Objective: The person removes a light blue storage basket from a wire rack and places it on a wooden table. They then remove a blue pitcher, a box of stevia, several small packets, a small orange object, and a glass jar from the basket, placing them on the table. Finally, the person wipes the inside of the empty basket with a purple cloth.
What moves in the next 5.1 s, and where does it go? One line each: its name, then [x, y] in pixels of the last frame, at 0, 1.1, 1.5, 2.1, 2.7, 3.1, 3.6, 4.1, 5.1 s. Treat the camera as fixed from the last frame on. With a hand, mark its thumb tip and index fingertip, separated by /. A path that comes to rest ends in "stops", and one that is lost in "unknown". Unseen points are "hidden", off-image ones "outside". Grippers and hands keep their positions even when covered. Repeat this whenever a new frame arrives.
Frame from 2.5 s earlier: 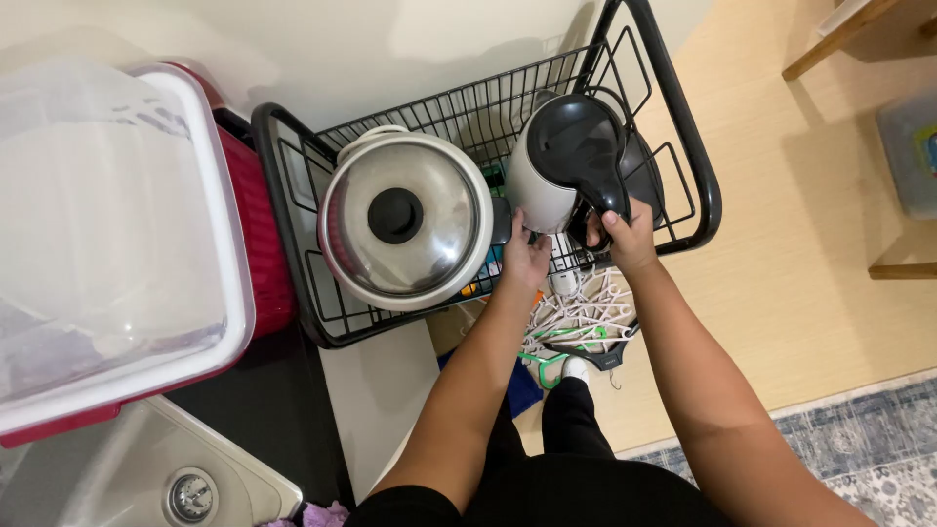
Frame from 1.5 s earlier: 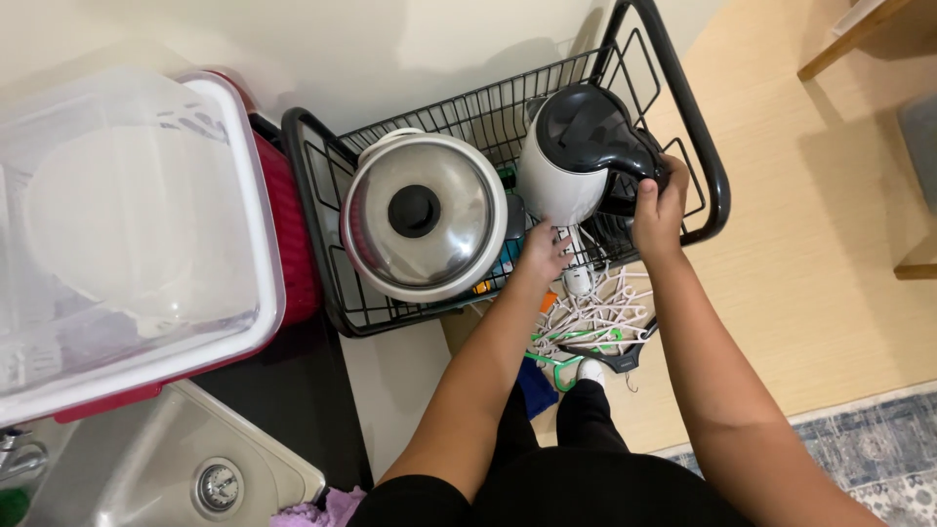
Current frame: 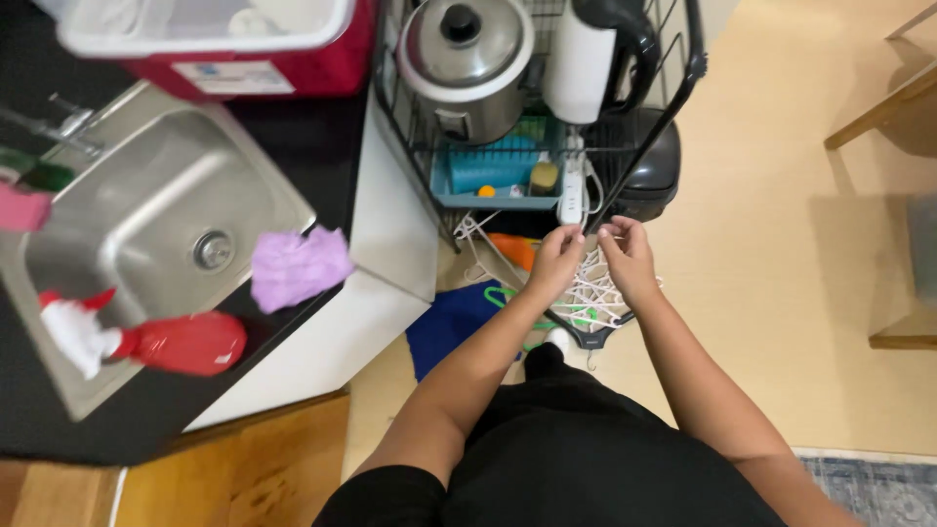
left hand: [585, 239]/[582, 231] outside outside [441, 484]/[439, 484] [448, 368]/[447, 366] [492, 308]/[491, 306] [528, 226]/[526, 225] [549, 157]/[547, 159] [532, 133]/[532, 133]
right hand: [602, 232]/[614, 219] [518, 506]/[520, 517] outside [473, 479]/[474, 476] [463, 400]/[471, 402] [499, 329]/[503, 333] [537, 237]/[541, 243] [556, 174]/[558, 180] [534, 140]/[537, 142]

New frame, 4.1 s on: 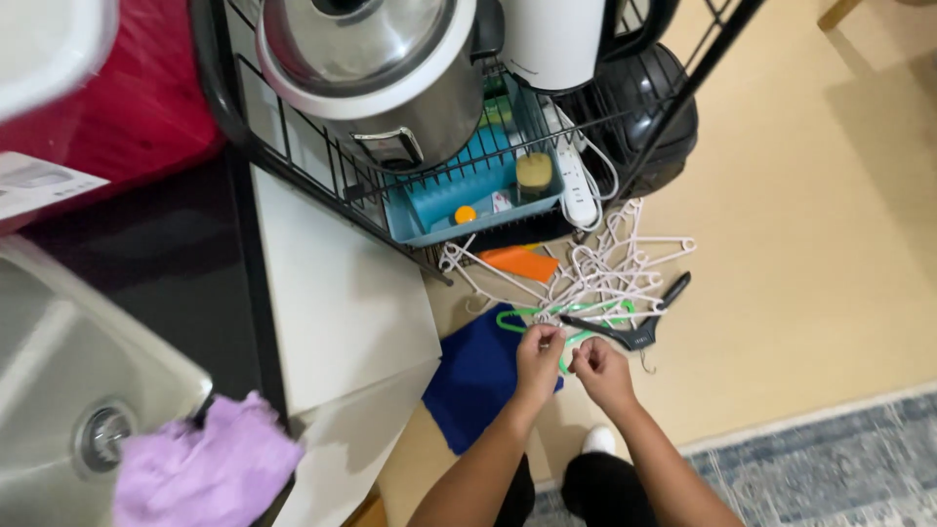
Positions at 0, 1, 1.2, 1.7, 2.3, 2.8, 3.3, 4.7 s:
blue plastic pitcher: [461, 179] [461, 179] [461, 179] [461, 179] [499, 141] [494, 148] [499, 144] [535, 91]
left hand: [561, 331]/[558, 332] [531, 251]/[533, 250] [524, 253]/[523, 252] [456, 189]/[417, 193] [445, 197]/[426, 195] [452, 187]/[454, 177] [471, 190]/[452, 171] [473, 185]/[474, 190]
right hand: [575, 353]/[580, 363] [536, 254]/[541, 256] [541, 244]/[545, 247] [506, 193]/[516, 195] [493, 131]/[518, 118] [505, 130]/[538, 127] [507, 127]/[529, 134] [541, 102]/[561, 107]

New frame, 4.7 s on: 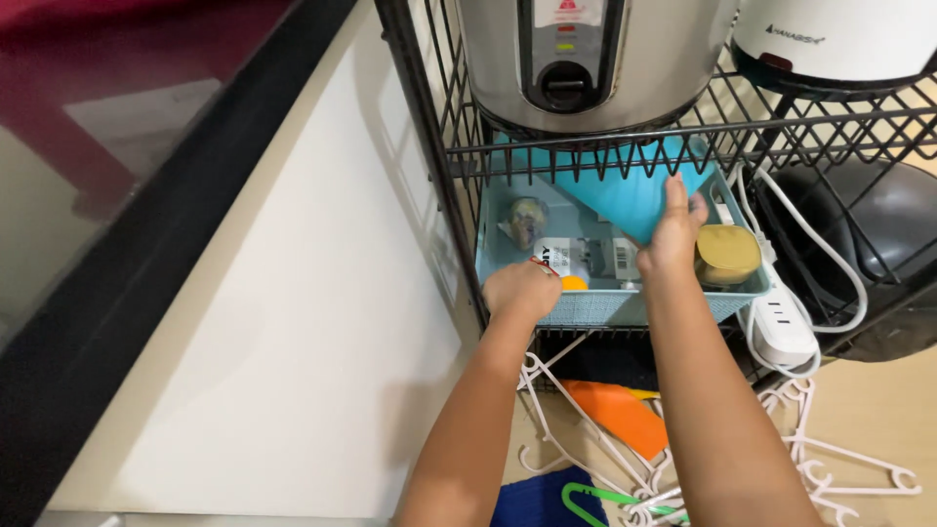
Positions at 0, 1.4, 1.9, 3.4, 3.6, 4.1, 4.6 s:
blue plastic pitcher: [632, 183] [647, 176] [642, 172] [667, 173] [661, 173] [648, 179] [644, 176]
small clear plastic bag of items: [524, 220] hidden [580, 221] [562, 231] [570, 230] [573, 217] hidden
left hand: [542, 278]/[538, 290] [559, 242]/[545, 232] [595, 204]/[570, 186] [561, 210]/[555, 203] [566, 208]/[561, 212] [581, 223]/[562, 193] [581, 228]/[570, 213]
right hand: [675, 166]/[697, 188] [701, 160]/[719, 179] [685, 167]/[706, 177] [713, 173]/[726, 185] [715, 170]/[729, 179] [707, 176]/[724, 184] [707, 171]/[725, 179]

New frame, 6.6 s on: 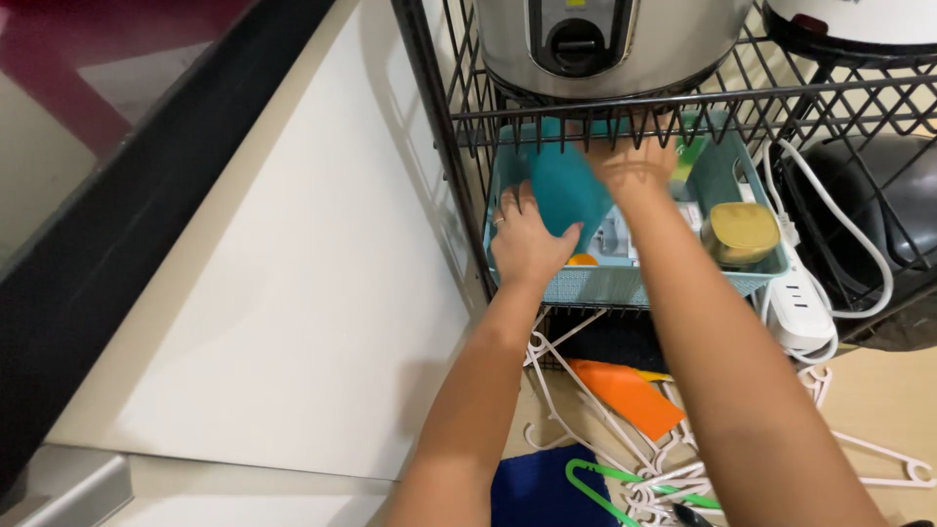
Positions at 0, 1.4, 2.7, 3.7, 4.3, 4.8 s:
blue plastic pitcher: [568, 187] [544, 197] [710, 422] stops
left hand: [576, 229]/[521, 181] [560, 216]/[504, 186] [512, 271]/[503, 276] [538, 267]/[536, 268] [554, 345]/[555, 338] [535, 361]/[528, 357]
right hand: [580, 132]/[616, 139] [633, 231]/[631, 264] [657, 263]/[639, 294] [778, 249]/[781, 233] [834, 341]/[808, 318] [764, 343]/[772, 369]

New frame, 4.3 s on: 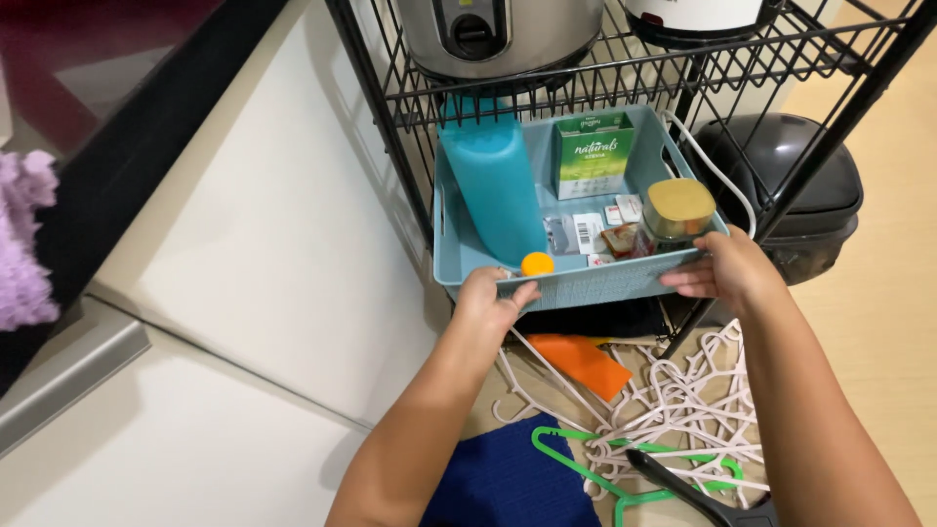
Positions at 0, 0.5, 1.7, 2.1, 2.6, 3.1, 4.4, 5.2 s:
left hand: [500, 277]/[505, 278] [487, 294]/[485, 298] outside/[200, 482] outside unknown
right hand: [706, 248]/[691, 236] [650, 250]/[675, 284] outside unknown

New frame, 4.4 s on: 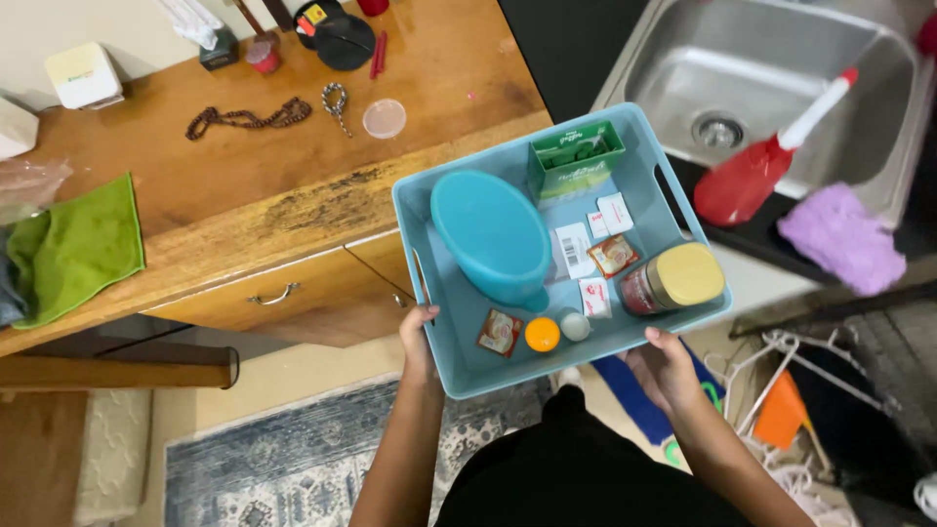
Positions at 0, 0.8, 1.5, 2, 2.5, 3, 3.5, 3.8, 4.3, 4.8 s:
blue plastic pitcher: [493, 239] [493, 239] [493, 239] [493, 239] [443, 27] [440, 30] outside outside outside outside
left hand: [429, 302]/[441, 286] [466, 163]/[460, 160] [419, 82]/[413, 73] [386, 25]/outside [431, 17]/outside [435, 30]/outside [413, 28]/[404, 35] [380, 3]/[407, 4] outside outside
right hand: [648, 331]/[653, 289] [659, 159]/[641, 158] [588, 84]/[608, 113] [563, 88]/[580, 108] [504, 23]/outside [414, 7]/outside outside outside outside outside

